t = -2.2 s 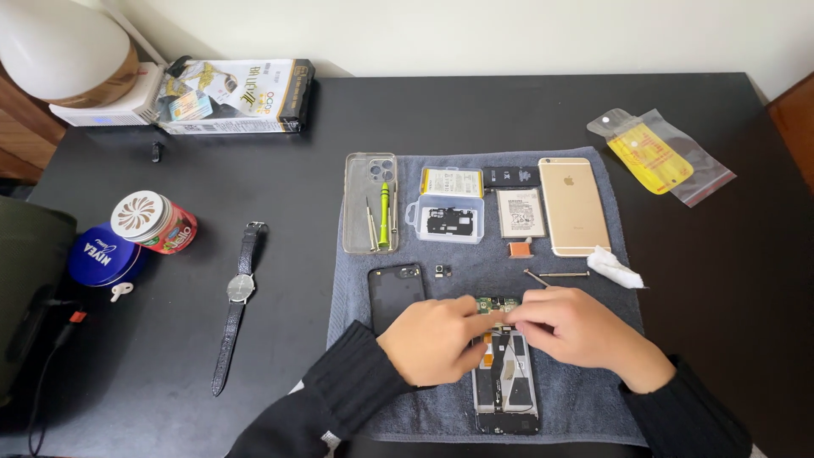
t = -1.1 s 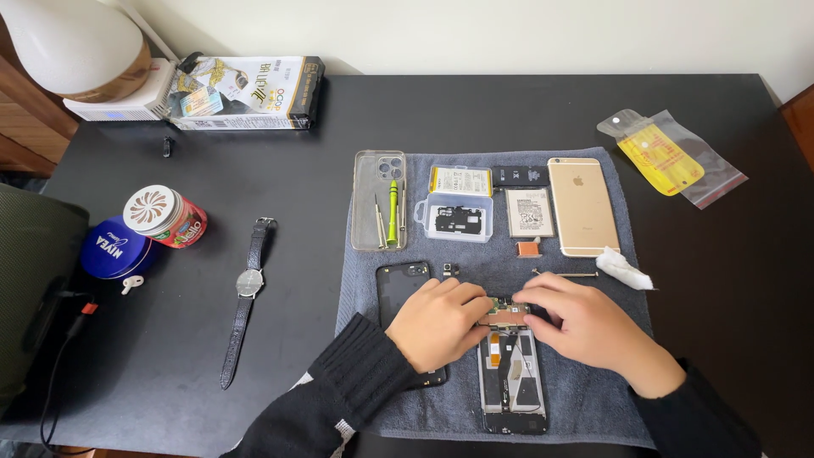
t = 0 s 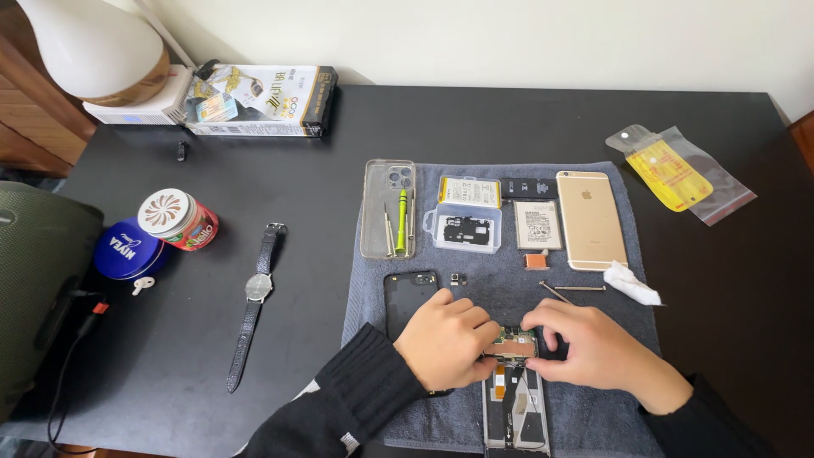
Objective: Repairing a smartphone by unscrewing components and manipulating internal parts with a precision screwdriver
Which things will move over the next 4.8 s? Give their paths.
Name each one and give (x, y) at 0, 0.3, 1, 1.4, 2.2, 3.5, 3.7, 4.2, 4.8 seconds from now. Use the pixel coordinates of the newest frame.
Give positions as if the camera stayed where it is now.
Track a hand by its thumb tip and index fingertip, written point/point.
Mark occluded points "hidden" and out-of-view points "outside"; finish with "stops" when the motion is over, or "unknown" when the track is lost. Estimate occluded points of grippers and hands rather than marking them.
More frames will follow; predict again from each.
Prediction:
green circuit board with copper shield: (511, 343) (514, 343) (516, 342) (515, 333) (515, 327) (525, 314) (523, 273) (466, 229) (468, 233)
left hand: (492, 354)/(476, 342) (492, 353)/(477, 342) (491, 345)/(475, 344) (502, 340)/(478, 337) (494, 320)/(479, 325) (498, 337)/(497, 307) (477, 332)/(468, 323) (473, 348)/(468, 339) (474, 347)/(468, 345)
right hand: (532, 366)/(527, 336) (532, 364)/(535, 342) (532, 361)/(532, 341) (533, 344)/(532, 336) (537, 330)/(538, 329) (554, 337)/(549, 308) (545, 295)/(551, 271) (488, 237)/(486, 230) (554, 259)/(543, 255)

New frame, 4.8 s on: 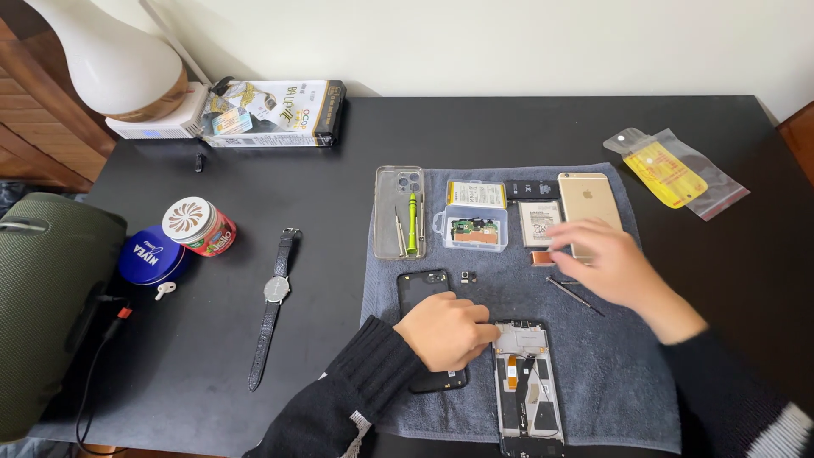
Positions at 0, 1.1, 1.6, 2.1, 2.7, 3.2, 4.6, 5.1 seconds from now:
opened smartphone chassis: (527, 388) (527, 388) (527, 387) (528, 369) (523, 354) (519, 350) stops
crumpled white tissue: hidden (664, 284) (672, 284) (672, 284) (672, 284) (640, 284) hidden (639, 274)
left hand: (484, 342)/(478, 341) (452, 354)/(448, 316) (483, 375)/(484, 354) (490, 382)/(483, 362) (484, 376)/(509, 324) (485, 381)/(499, 321) (440, 309)/(468, 307) (458, 318)/(479, 315)
right hand: (559, 256)/(548, 252) (632, 268)/(634, 251) (650, 255)/(650, 236) (584, 309)/(575, 300) (654, 274)/(665, 269) (631, 303)/(628, 259) (628, 309)/(626, 231) (677, 274)/(583, 274)

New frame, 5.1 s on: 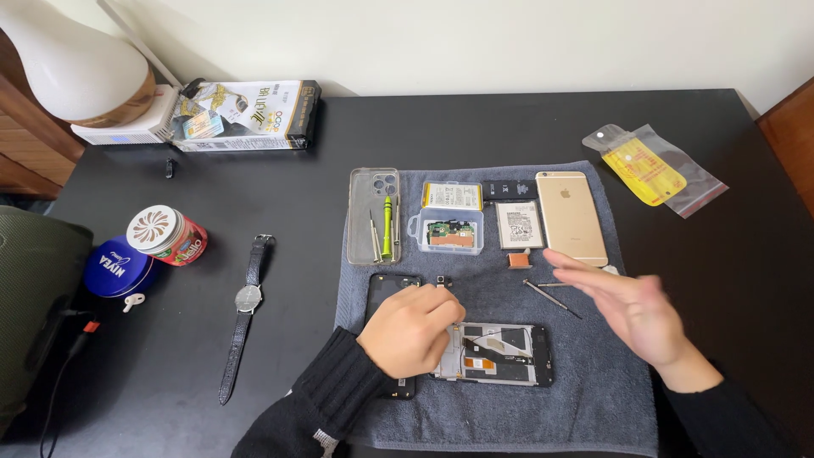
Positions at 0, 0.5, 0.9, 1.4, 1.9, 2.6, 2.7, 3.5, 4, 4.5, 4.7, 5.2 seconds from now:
silver precision screwdriver: (552, 299) (547, 300) (560, 293) (577, 296) (550, 302) stops
left hand: (432, 325)/(452, 322) (470, 387)/(478, 316) (458, 392)/(476, 324) stops
right hand: (649, 276)/(558, 276) (551, 310)/(542, 293) (565, 303)/(543, 263) (577, 295)/(577, 266) (553, 309)/(555, 288) (550, 310)/(552, 296) (550, 310)/(552, 296) (551, 314)/(554, 304) (554, 312)/(554, 302) (553, 310)/(547, 299) stops

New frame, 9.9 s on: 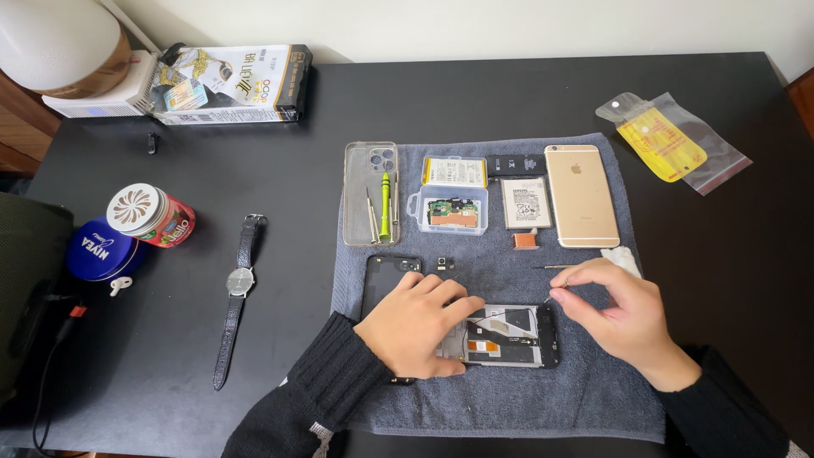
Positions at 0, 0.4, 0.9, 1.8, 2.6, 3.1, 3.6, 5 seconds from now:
silver precision screwdriver: (553, 293) (554, 291) (552, 292) (552, 295) (557, 290) (571, 287) (584, 267) (566, 289)
left hand: (461, 374)/(479, 307) (461, 374)/(480, 305) (460, 374)/(480, 306) (461, 374)/(479, 307) (479, 363)/(478, 309) (548, 311)/(520, 316) (464, 199)/(459, 202) (489, 377)/(497, 305)
right hand: (556, 296)/(569, 284) (562, 290)/(556, 275) (555, 295)/(551, 278) (558, 294)/(542, 279) (569, 288)/(564, 281) (582, 286)/(579, 279) (579, 277)/(591, 240) (568, 294)/(564, 282)

